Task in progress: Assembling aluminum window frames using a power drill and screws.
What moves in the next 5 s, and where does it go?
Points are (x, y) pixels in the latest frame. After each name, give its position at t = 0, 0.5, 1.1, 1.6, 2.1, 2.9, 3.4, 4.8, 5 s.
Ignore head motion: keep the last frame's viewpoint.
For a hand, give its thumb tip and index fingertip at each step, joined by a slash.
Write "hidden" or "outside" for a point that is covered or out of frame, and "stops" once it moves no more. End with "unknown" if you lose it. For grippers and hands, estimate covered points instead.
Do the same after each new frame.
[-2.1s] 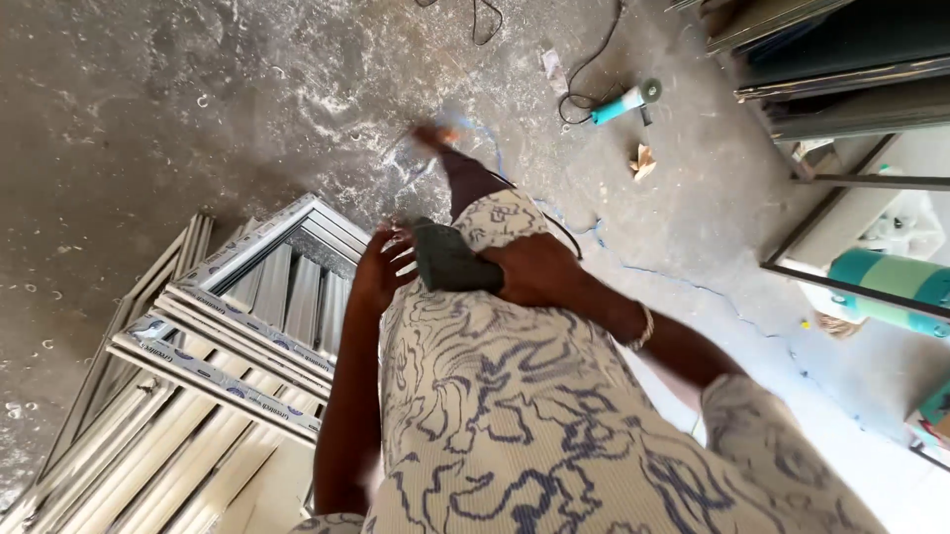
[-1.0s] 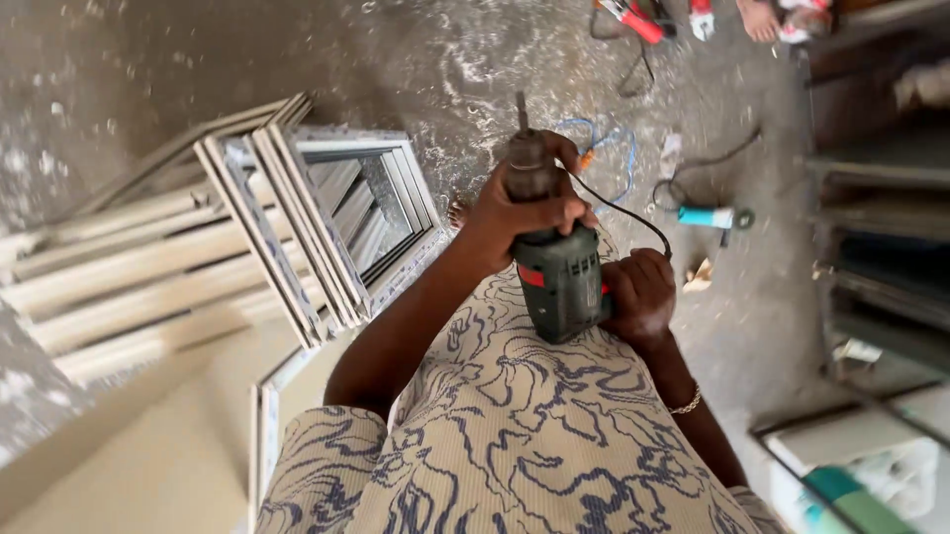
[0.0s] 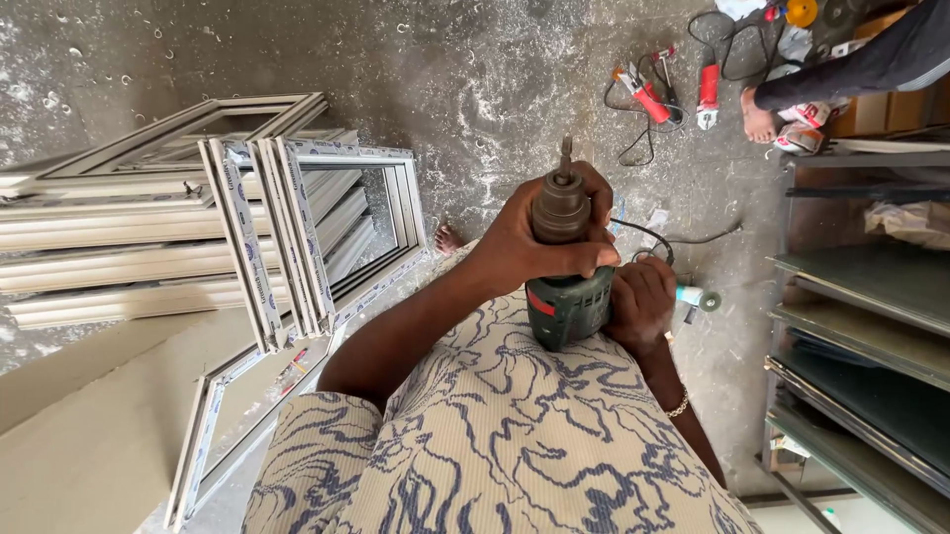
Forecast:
green corded power drill: (567, 274) (563, 263) (569, 257) (566, 263) (558, 266) (537, 251) (525, 283) (514, 282) (532, 257)
left hand: (609, 262)/(596, 222) (596, 223)/(584, 191) (604, 214)/(595, 180) (601, 222)/(591, 189) (587, 221)/(575, 188) (530, 168)/(511, 121) (610, 206)/(618, 189) (373, 253)/(373, 245) (381, 278)/(386, 270)
right hand: (592, 285)/(609, 275) (594, 279)/(608, 269) (597, 277)/(613, 266) (593, 282)/(610, 273) (588, 283)/(604, 272) (569, 304)/(587, 266) (562, 308)/(564, 273) (573, 313)/(564, 272) (589, 291)/(595, 272)

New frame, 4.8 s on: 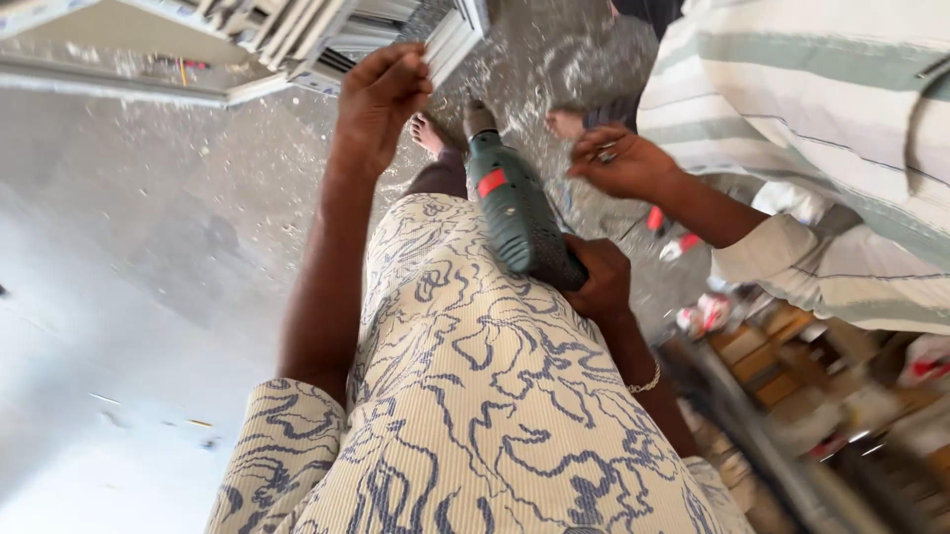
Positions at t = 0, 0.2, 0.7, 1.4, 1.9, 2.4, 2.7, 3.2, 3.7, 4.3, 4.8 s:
green corded power drill: (515, 212) (537, 201) (575, 173) (567, 42) outside outside outside outside outside outside (476, 57)
small metal screw: hidden (415, 99) (403, 81) (432, 29) outside outside hidden hidden hidden hidden hidden
left hand: (418, 67)/(422, 58) (385, 93)/(393, 89) (383, 76)/(397, 86) (419, 15)/(444, 8) (454, 3)/outside (454, 8)/outside (450, 10)/outside outside outside (353, 88)/(353, 74) (301, 85)/(303, 79)
right hand: (541, 274)/(563, 239) (560, 266)/(574, 254) (603, 254)/(642, 212) (599, 173)/(595, 133) (559, 76)/(560, 56) (543, 39)/(536, 7) (522, 14)/outside (530, 13)/outside (520, 8)/outside (574, 106)/(565, 39) (535, 141)/(512, 94)

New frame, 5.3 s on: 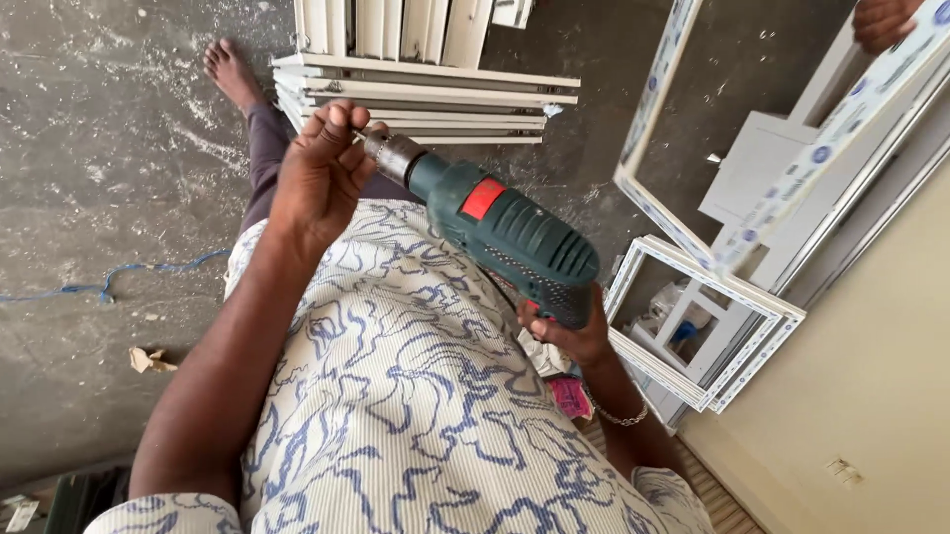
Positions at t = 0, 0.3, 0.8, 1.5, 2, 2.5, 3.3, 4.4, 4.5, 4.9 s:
green corded power drill: (508, 234) (509, 206) (493, 183) (475, 165) (469, 162) (467, 171) (421, 182) (594, 253) (581, 252) (573, 238)
white window sash frame: hidden hidden hidden hidden hidden (664, 122) (664, 122) (909, 32) (924, 42) (906, 39)
left hand: (335, 108)/(348, 106) (349, 106)/(384, 107) (370, 113)/(394, 101) (364, 117)/(392, 104) (371, 133)/(383, 136) (368, 134)/(340, 84) (340, 153)/(319, 115) outside outside (737, 7)/outside
right hand: (533, 322)/(536, 287) (528, 302)/(527, 268) (518, 276)/(523, 259) (505, 258)/(507, 247) (496, 246)/(491, 235) (501, 251)/(505, 249) (466, 249)/(476, 237) (582, 291)/(580, 291) (571, 290)/(571, 291) (566, 279)/(568, 278)

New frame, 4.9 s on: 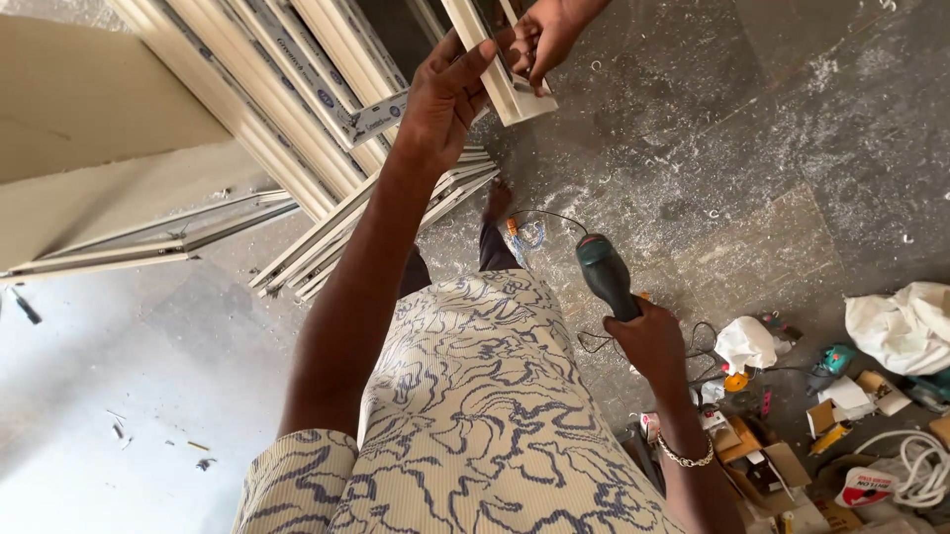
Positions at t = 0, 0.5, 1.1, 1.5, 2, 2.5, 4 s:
green corded power drill: (606, 274) (615, 243) (602, 244) (587, 249) (580, 247) (576, 251) (561, 245)
white window sash frame: (490, 44) (417, 44) (335, 98) stops
left hand: (485, 53)/(492, 30) (423, 36)/(435, 18) (470, 28)/(498, 19) (481, 39)/(497, 42) (453, 54)/(456, 31) (478, 65)/(479, 45) (396, 140)/(397, 149)
right hand: (607, 323)/(622, 318) (612, 295)/(619, 301) (600, 294)/(610, 295) (591, 302)/(600, 305) (585, 301)/(597, 305) (582, 304)/(592, 307) (579, 304)/(585, 303)

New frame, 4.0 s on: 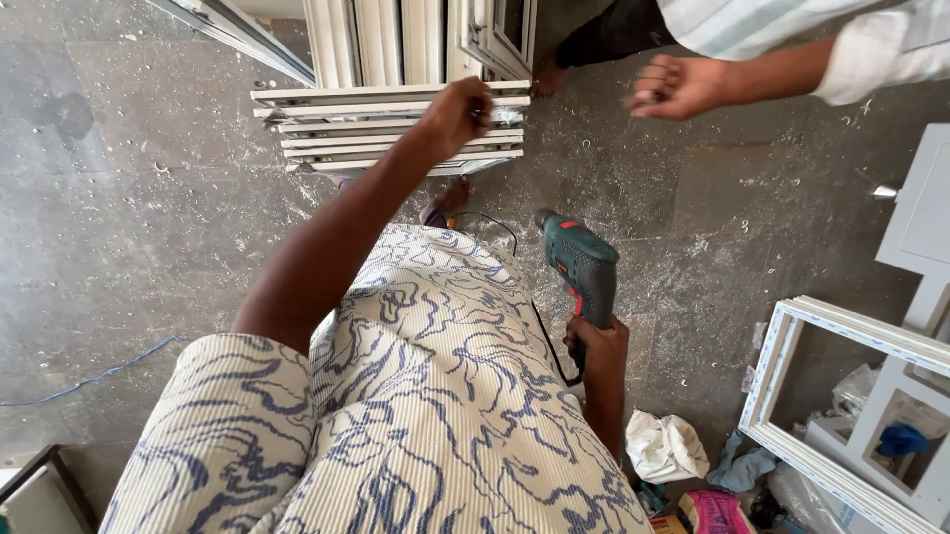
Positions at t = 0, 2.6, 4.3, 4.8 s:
green corded power drill: (580, 263) (472, 180) (466, 174) (452, 194)
left hand: (487, 90)/(485, 98) (324, 181)/(333, 181) (387, 163)/(396, 159) (389, 149)/(398, 151)
right hand: (570, 319)/(573, 321) (571, 8)/(581, 36) (495, 180)/(484, 170) (472, 258)/(482, 261)

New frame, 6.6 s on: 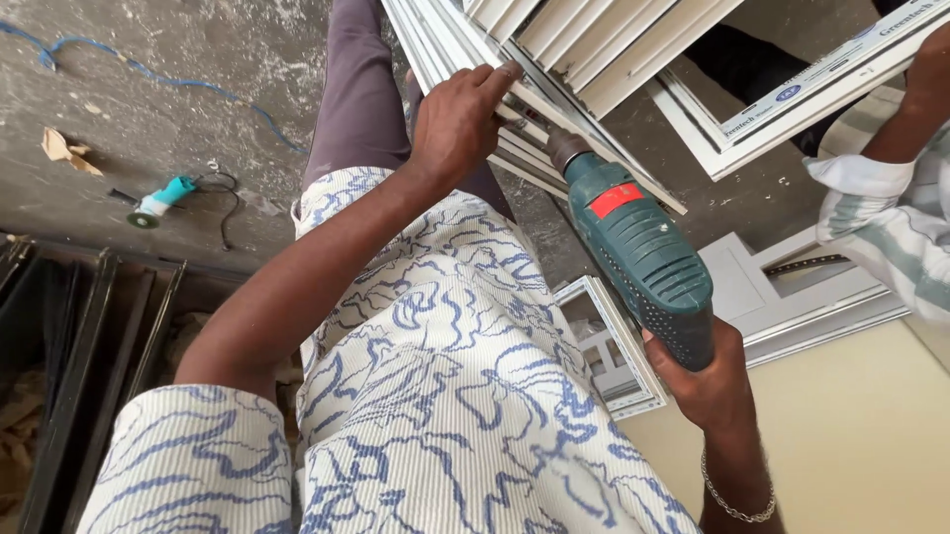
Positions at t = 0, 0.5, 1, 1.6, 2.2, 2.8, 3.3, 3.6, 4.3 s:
green corded power drill: (638, 249) (632, 244) (622, 266) (600, 293) (601, 292) (603, 282) (608, 233) (601, 212) (611, 192)
left hand: (488, 109)/(513, 66) (491, 117)/(512, 72) (445, 114)/(450, 106) (516, 145)/(518, 145) (513, 128)/(522, 130) (505, 125)/(513, 130) (524, 101)/(532, 104) (517, 100)/(526, 92) (518, 106)/(525, 92)
right hand: (647, 339)/(652, 326) (651, 329)/(654, 313) (629, 358)/(638, 339) (607, 379)/(611, 367) (601, 378)/(622, 359) (601, 363)/(607, 344) (592, 322)/(600, 316) (590, 303)/(598, 300) (608, 284)/(614, 284)

